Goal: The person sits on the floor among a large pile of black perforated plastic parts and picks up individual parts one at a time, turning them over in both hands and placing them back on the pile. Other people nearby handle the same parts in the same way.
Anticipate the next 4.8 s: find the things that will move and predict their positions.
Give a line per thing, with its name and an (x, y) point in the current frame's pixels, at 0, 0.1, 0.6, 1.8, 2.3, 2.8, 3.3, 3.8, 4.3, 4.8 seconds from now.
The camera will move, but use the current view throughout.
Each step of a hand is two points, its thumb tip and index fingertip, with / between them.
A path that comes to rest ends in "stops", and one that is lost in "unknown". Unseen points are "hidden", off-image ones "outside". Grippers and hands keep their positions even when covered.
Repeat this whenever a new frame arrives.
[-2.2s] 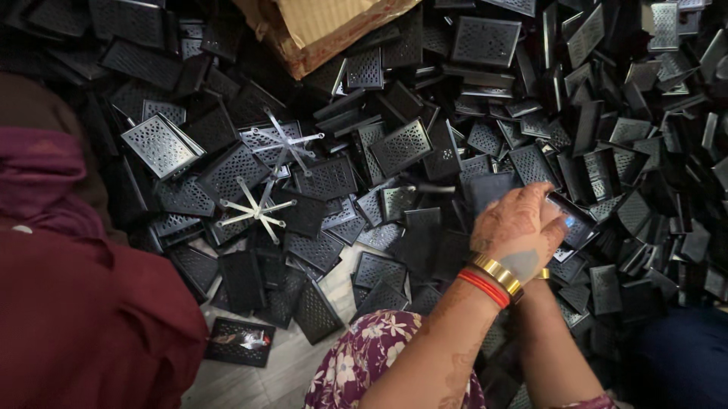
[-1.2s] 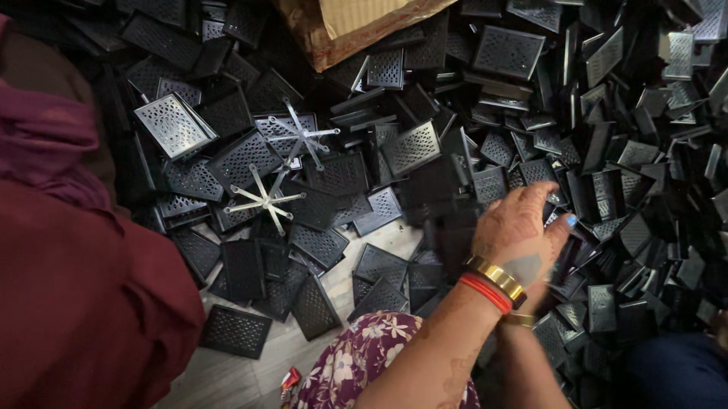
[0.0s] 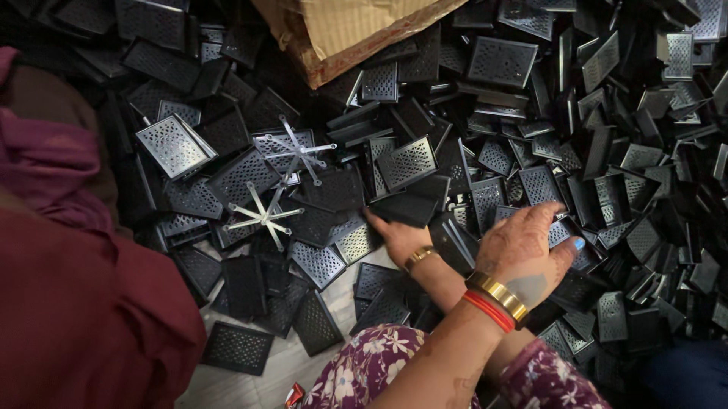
black perforated plastic part: (404, 208) (406, 202) (439, 202) hidden hidden hidden hidden hidden hidden hidden
left hand: (577, 244)/(556, 204) (578, 243)/(557, 202) (567, 214)/(559, 187) (550, 217)/(547, 191) (557, 218)/(552, 194) (546, 215)/(540, 191) (551, 210)/(546, 194) (640, 379)/(642, 369) (603, 318)/(587, 305) (614, 341)/(589, 340)
right hand: (380, 229)/(360, 204) (378, 223)/(360, 203) (545, 252)/(554, 234) (382, 183)/(376, 153) (383, 196)/(370, 172) (410, 194)/(401, 173) (572, 245)/(580, 230) (491, 293)/(482, 264) (449, 181)/(449, 166) (526, 302)/(497, 265)

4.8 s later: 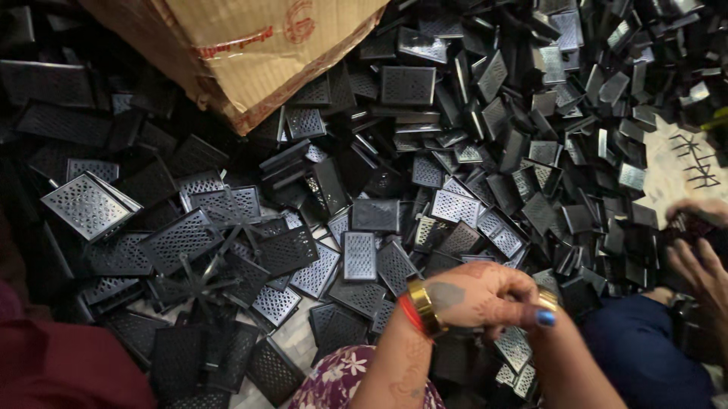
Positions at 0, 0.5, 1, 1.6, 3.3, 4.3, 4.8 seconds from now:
left hand: (543, 315)/(526, 319) (531, 300)/(514, 305) (540, 296)/(519, 297) (539, 298)/(525, 295) (546, 295)/(527, 284) unknown
right hand: (469, 296)/(439, 267) (372, 250)/(362, 226) (368, 205)/(352, 172) (352, 209)/(342, 173) (331, 230)/(345, 182) unknown

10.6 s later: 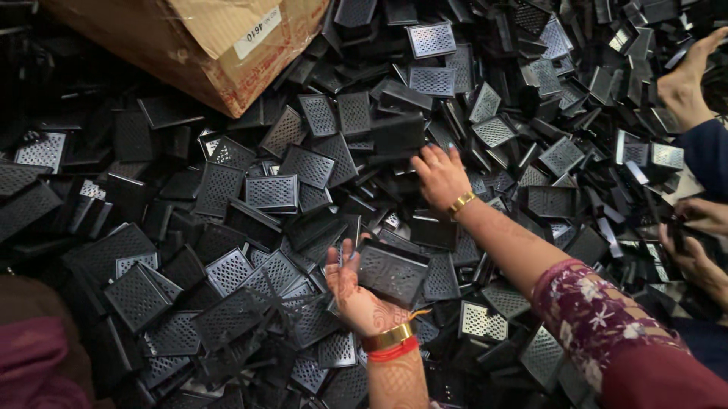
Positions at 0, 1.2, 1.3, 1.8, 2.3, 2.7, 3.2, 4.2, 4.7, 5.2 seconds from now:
stack of black perforated plastic parts: (392, 270) (518, 286) (531, 316) (468, 264) (560, 332) (486, 271) (496, 282) (442, 250) (398, 248) (477, 297)
black perforated plastic part: hidden hidden hidden hidden hidden hidden hidden hidden (475, 120) (603, 400)
left hand: (357, 260)/(331, 250) (514, 315)/(506, 244) (529, 334)/(529, 264) (473, 242)/(441, 211) (570, 335)/(561, 266) (506, 255)/(466, 217) (505, 264)/(460, 228) (421, 236)/(382, 231) (372, 231)/(343, 234) (511, 281)/(501, 235)
right hand: (410, 179)/(399, 142) (427, 208)/(438, 178) (404, 222)/(411, 186) (477, 227)/(479, 218) (488, 263)/(474, 251) (454, 233)/(434, 219) (405, 213)/(394, 197) (376, 117)/(369, 53) (478, 100)/(501, 54) (624, 402)/(630, 373)

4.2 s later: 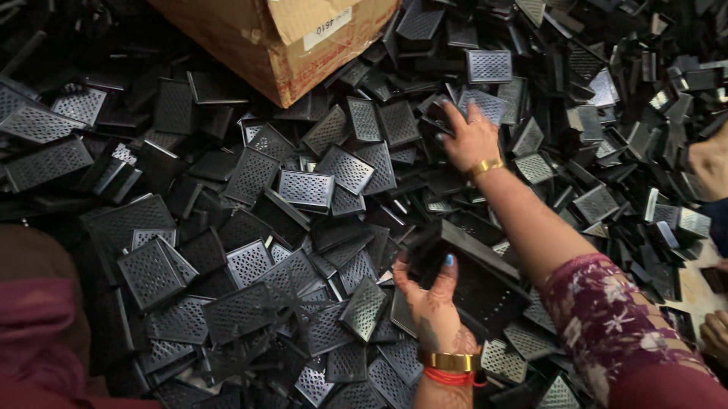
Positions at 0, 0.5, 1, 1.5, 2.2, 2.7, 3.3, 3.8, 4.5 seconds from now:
stack of black perforated plastic parts: (469, 278) (423, 268) (500, 334) hidden hidden hidden hidden hidden hidden
black perforated plastic part: hidden (523, 152) outside outside outside (581, 383) (560, 388) (557, 385) (530, 383)
left hand: (450, 260)/(407, 247) (400, 246)/(367, 243) (539, 323)/(533, 274) outside (558, 389)/(555, 328) (497, 408)/(499, 350) (549, 407)/(535, 377) outside/(518, 378) (530, 397)/(499, 346)
right hand: (422, 132)/(429, 68) (530, 134)/(563, 92) outside outside outside/(636, 379) (592, 384)/(577, 355) outside/(576, 379) outside/(574, 383) outside/(543, 382)

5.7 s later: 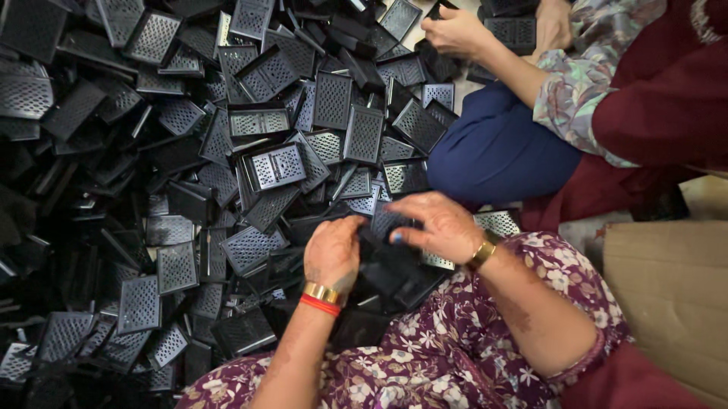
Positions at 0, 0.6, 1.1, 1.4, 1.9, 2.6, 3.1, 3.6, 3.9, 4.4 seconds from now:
black perforated plastic part: (389, 223) (417, 198) (397, 206) (392, 207) (398, 209) (382, 214) (362, 219) (310, 191) (280, 174) (280, 174)
left hand: (357, 238)/(363, 226) (391, 257)/(372, 213) (402, 240)/(387, 208) (396, 240)/(384, 207) (396, 246)/(390, 205) (391, 243)/(368, 211) (344, 222)/(341, 209) (320, 215)/(298, 197) (298, 213)/(293, 205) (277, 218)/(279, 218)
right hand: (395, 240)/(386, 208) (444, 168)/(409, 165) (401, 217)/(400, 183) (394, 223)/(393, 189) (406, 212)/(402, 181) (393, 216)/(383, 189) (376, 242)/(374, 213) (428, 227)/(427, 225) (416, 218)/(414, 204) (387, 234)/(384, 221)

